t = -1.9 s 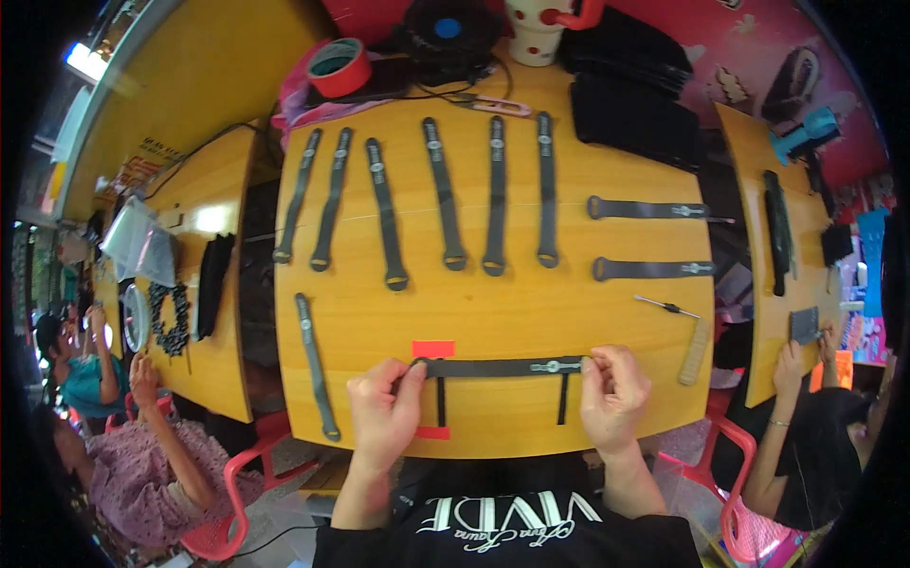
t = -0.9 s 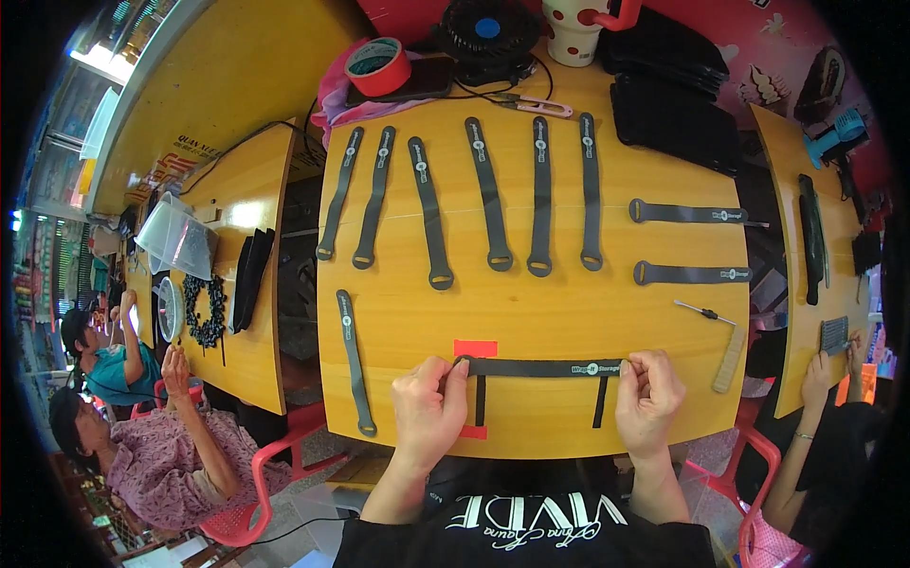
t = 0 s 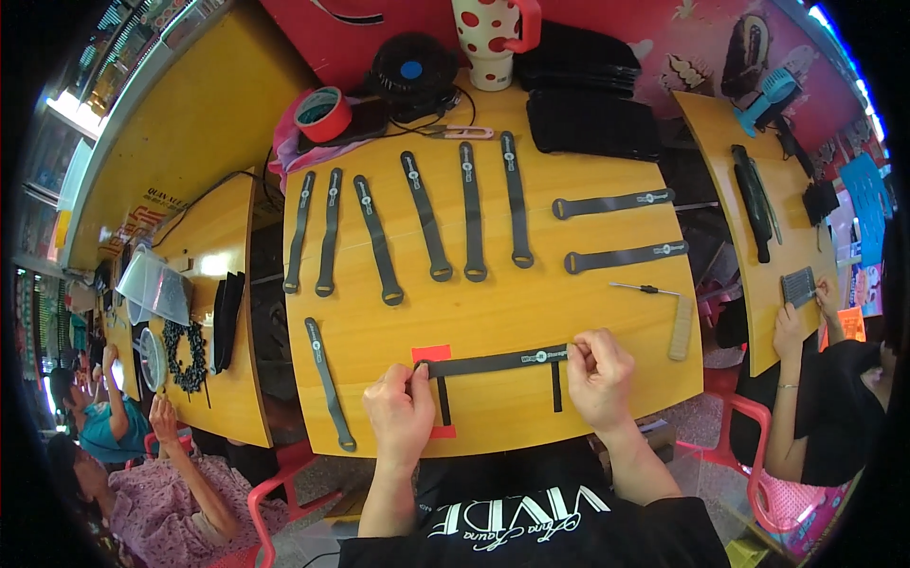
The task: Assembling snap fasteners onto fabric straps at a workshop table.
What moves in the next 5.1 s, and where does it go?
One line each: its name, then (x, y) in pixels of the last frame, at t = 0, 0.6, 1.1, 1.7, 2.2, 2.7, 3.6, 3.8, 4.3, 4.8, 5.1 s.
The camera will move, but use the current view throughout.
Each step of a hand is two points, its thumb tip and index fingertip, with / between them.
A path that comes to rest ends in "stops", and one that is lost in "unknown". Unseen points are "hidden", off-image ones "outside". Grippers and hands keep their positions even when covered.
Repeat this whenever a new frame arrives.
gray fabric strap with buckle and white logo: (327, 385) (327, 385) (327, 385) (317, 354) (271, 393) (499, 487) (648, 423) (646, 420) (647, 418) (645, 419) (640, 428)
left hand: (421, 369)/(414, 387) (417, 358)/(408, 377) (467, 423)/(441, 370) (377, 390)/(344, 363) (290, 407)/(288, 410) (459, 489)/(460, 483) (410, 108)/(370, 49) (408, 108)/(378, 45) (411, 103)/(381, 51) (410, 107)/(384, 50) (376, 114)/(364, 71)
right hand: (575, 347)/(579, 343) (575, 336)/(579, 340) (543, 385)/(556, 352) (571, 371)/(583, 339) (600, 367)/(607, 351) (554, 475)/(545, 444) (660, 390)/(649, 391) (662, 390)/(652, 391) (666, 389)/(654, 391) (665, 389)/(653, 390) (658, 387)/(648, 387)

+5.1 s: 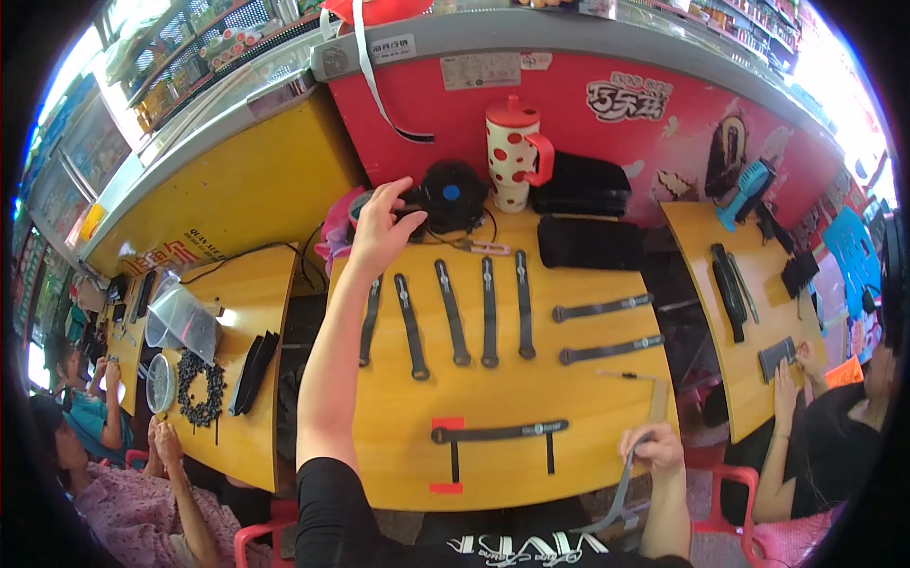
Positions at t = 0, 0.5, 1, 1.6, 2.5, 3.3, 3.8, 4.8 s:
gray fabric strap with buckle and white logo: (623, 486) (615, 516) (525, 493) (505, 458) (502, 439) stops
left hand: (422, 223)/(415, 185) (569, 554)/(584, 536) (460, 487)/(469, 481) (436, 459)/(441, 453) (436, 450)/(438, 442) (429, 449)/(428, 441) (435, 448)/(430, 449) (442, 445)/(438, 448)
right hand: (639, 453)/(630, 453) (646, 468)/(639, 469) (589, 473)/(588, 473) (576, 447)/(576, 449) (576, 436)/(578, 436) (574, 437)/(577, 432) (579, 434)/(584, 432) (583, 432)/(588, 432)

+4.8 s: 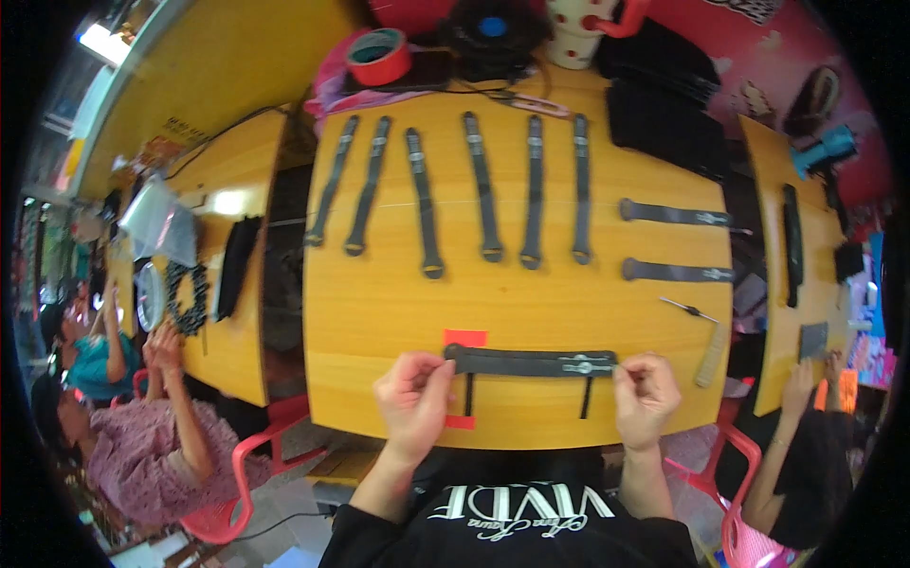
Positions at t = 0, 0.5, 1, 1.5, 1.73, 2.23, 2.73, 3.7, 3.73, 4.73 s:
right hand: (620, 368)/(626, 371) (611, 368)/(618, 370) (610, 366)/(617, 369) (610, 367)/(616, 371) (612, 367)/(618, 371) (615, 367)/(623, 370) (614, 366)/(623, 368) (616, 365)/(624, 369) (616, 365)/(624, 369) (607, 345)/(617, 353)

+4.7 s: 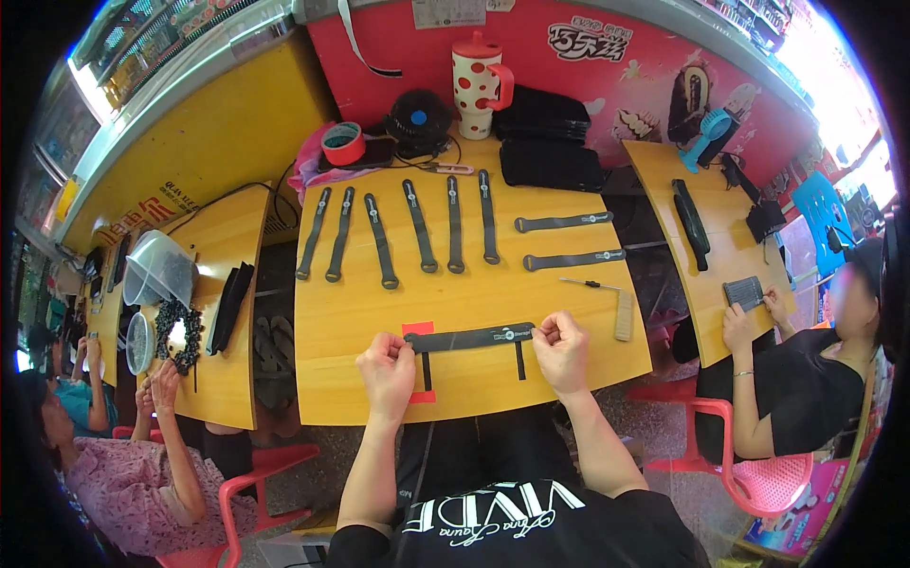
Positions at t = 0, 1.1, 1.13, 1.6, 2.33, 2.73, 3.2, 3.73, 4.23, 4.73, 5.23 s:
gray fabric strap with buckle and white logo: (381, 241) (381, 241) (381, 241) (377, 235) (413, 282) (512, 427) (488, 377) (473, 348) stops
left hand: (404, 345)/(403, 349) (450, 394)/(431, 336) (445, 389)/(427, 333) (395, 276)/(372, 276) (401, 358)/(393, 359) (449, 439)/(445, 431) (425, 382)/(427, 382) (404, 364)/(406, 358) stops
right hand: (538, 330)/(546, 332) (512, 377)/(519, 334) (512, 376)/(520, 334) (517, 367)/(527, 328) (529, 388)/(542, 349) (554, 419)/(552, 407) (554, 371)/(553, 361) (543, 353)/(538, 343) (544, 356)/(549, 340) stops

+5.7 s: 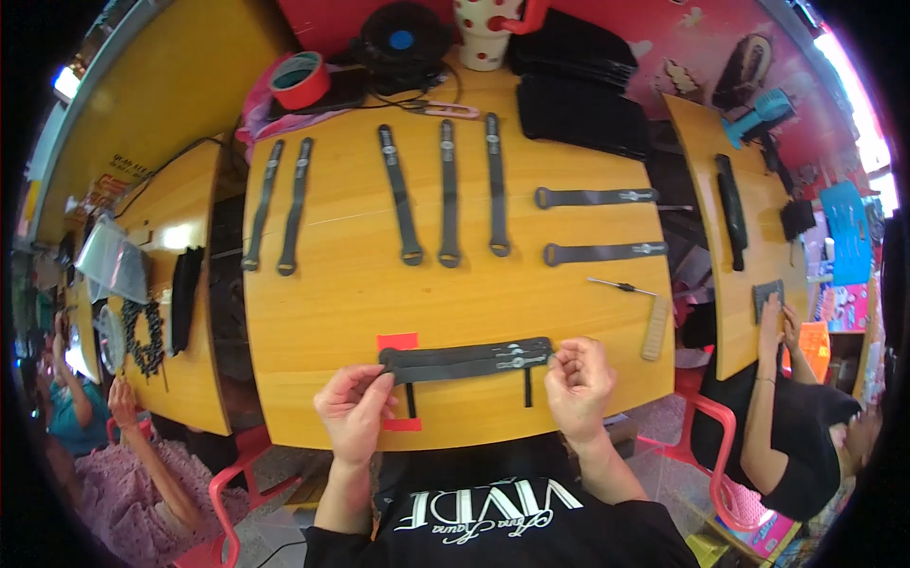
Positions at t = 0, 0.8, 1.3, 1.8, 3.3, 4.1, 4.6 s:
gray fabric strap with buckle and white logo: (468, 371) (474, 367) (477, 365) (470, 367) (474, 366) (506, 354) (426, 356)
left hand: (386, 377)/(382, 370) (393, 371)/(389, 370) (390, 373)/(379, 370) (406, 376)/(382, 354) (419, 397)/(415, 394) (381, 383)/(399, 366) (408, 386)/(402, 363)

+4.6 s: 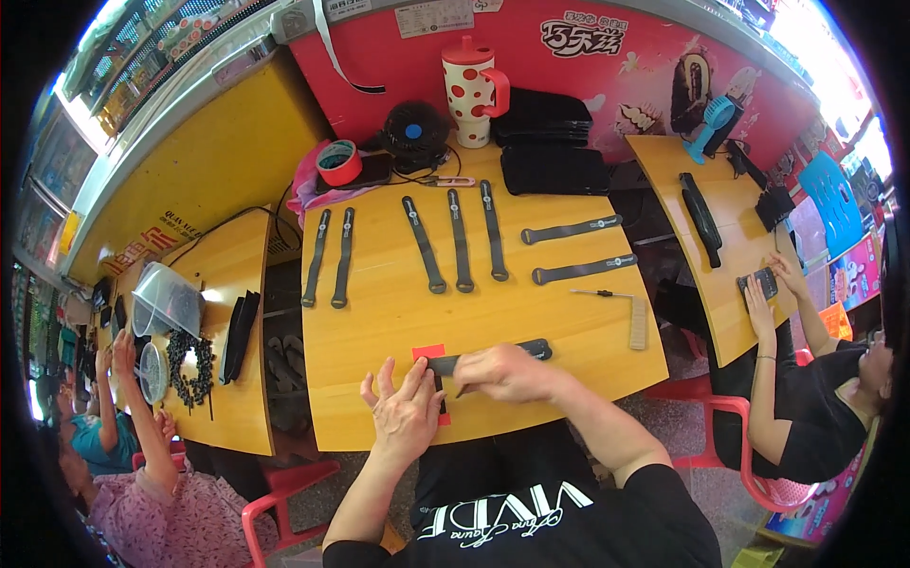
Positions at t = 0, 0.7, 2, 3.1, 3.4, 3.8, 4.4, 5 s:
gray fabric strap with buckle and white logo: (449, 368) hidden (488, 381) stops
right hand: (476, 386)/(469, 384) (644, 402)/(651, 393) (557, 370)/(553, 359) (556, 367)/(560, 354) stops

